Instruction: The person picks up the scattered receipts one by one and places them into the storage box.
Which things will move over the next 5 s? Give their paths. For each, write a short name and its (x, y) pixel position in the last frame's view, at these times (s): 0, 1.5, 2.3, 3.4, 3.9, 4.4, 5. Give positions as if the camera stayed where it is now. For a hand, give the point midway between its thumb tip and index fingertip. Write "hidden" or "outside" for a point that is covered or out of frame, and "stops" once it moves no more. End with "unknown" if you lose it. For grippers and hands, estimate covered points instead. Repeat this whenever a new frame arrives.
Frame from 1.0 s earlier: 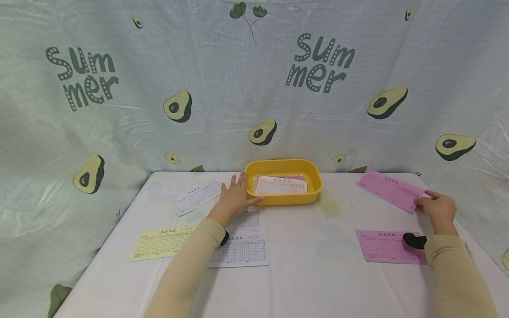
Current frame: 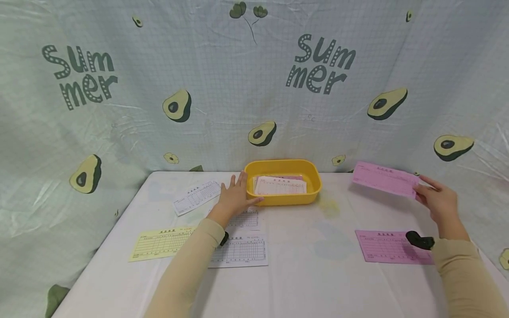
pink receipt: (387, 180) (312, 169) (291, 175) (285, 182) stops
right hand: (414, 181) (334, 164) (312, 166) (305, 164) (312, 162) (321, 166) (349, 184)

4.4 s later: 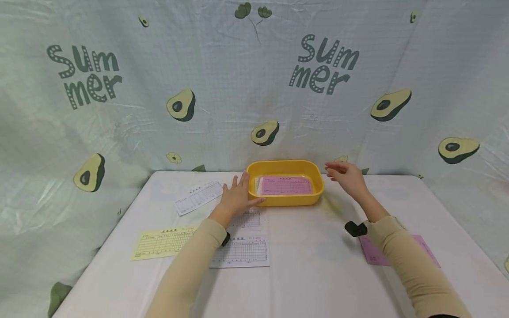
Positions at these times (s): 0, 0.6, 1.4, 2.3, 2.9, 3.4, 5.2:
pink receipt: (375, 252) (375, 252) (375, 252) (375, 252) (389, 247) (390, 247) hidden
right hand: (324, 166) (351, 185) (390, 213) unknown

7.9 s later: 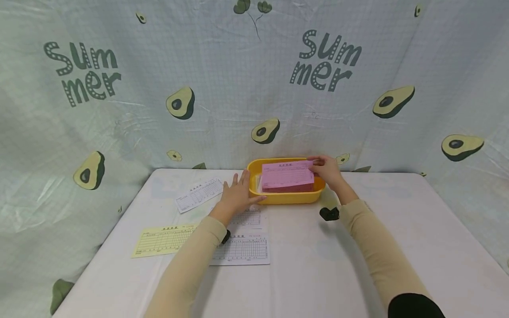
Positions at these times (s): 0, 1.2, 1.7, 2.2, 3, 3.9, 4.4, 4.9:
white receipt: (247, 218) (247, 218) (247, 218) (247, 218) (247, 218) (247, 218) (247, 218) (235, 218)
right hand: (305, 163) (299, 162) (302, 164) (308, 172) (311, 180) unknown

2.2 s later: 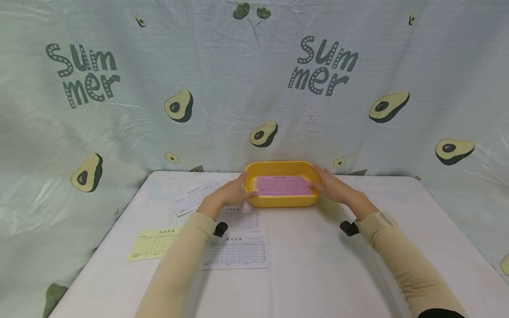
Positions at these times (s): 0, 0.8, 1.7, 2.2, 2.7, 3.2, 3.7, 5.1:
white receipt: (234, 220) (234, 220) (234, 220) (234, 220) (236, 220) (235, 221) (233, 218) (221, 184)
left hand: (249, 182) (222, 193) (207, 210) (206, 213) (205, 213) (206, 214) (204, 208) (188, 181)

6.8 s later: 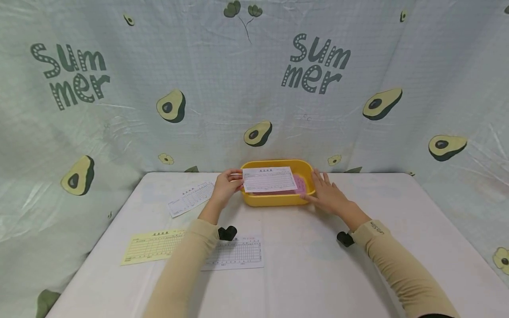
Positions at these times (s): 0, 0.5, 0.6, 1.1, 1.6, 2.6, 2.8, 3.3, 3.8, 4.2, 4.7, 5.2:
white receipt: (269, 179) (276, 178) (278, 180) (282, 182) (283, 186) stops
left hand: (240, 176) (251, 174) (252, 174) (256, 174) (256, 172) (241, 180) (236, 184) (224, 194) (214, 224) (203, 241) (199, 245) (199, 242)

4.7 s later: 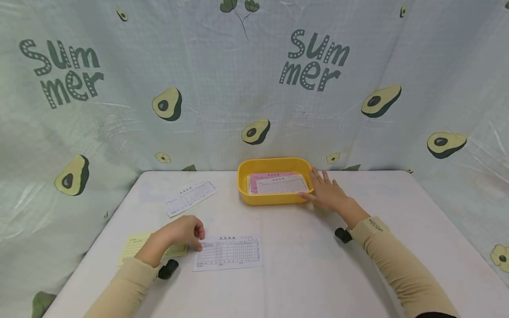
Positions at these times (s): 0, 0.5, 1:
left hand: (197, 245) (197, 242) (197, 232)

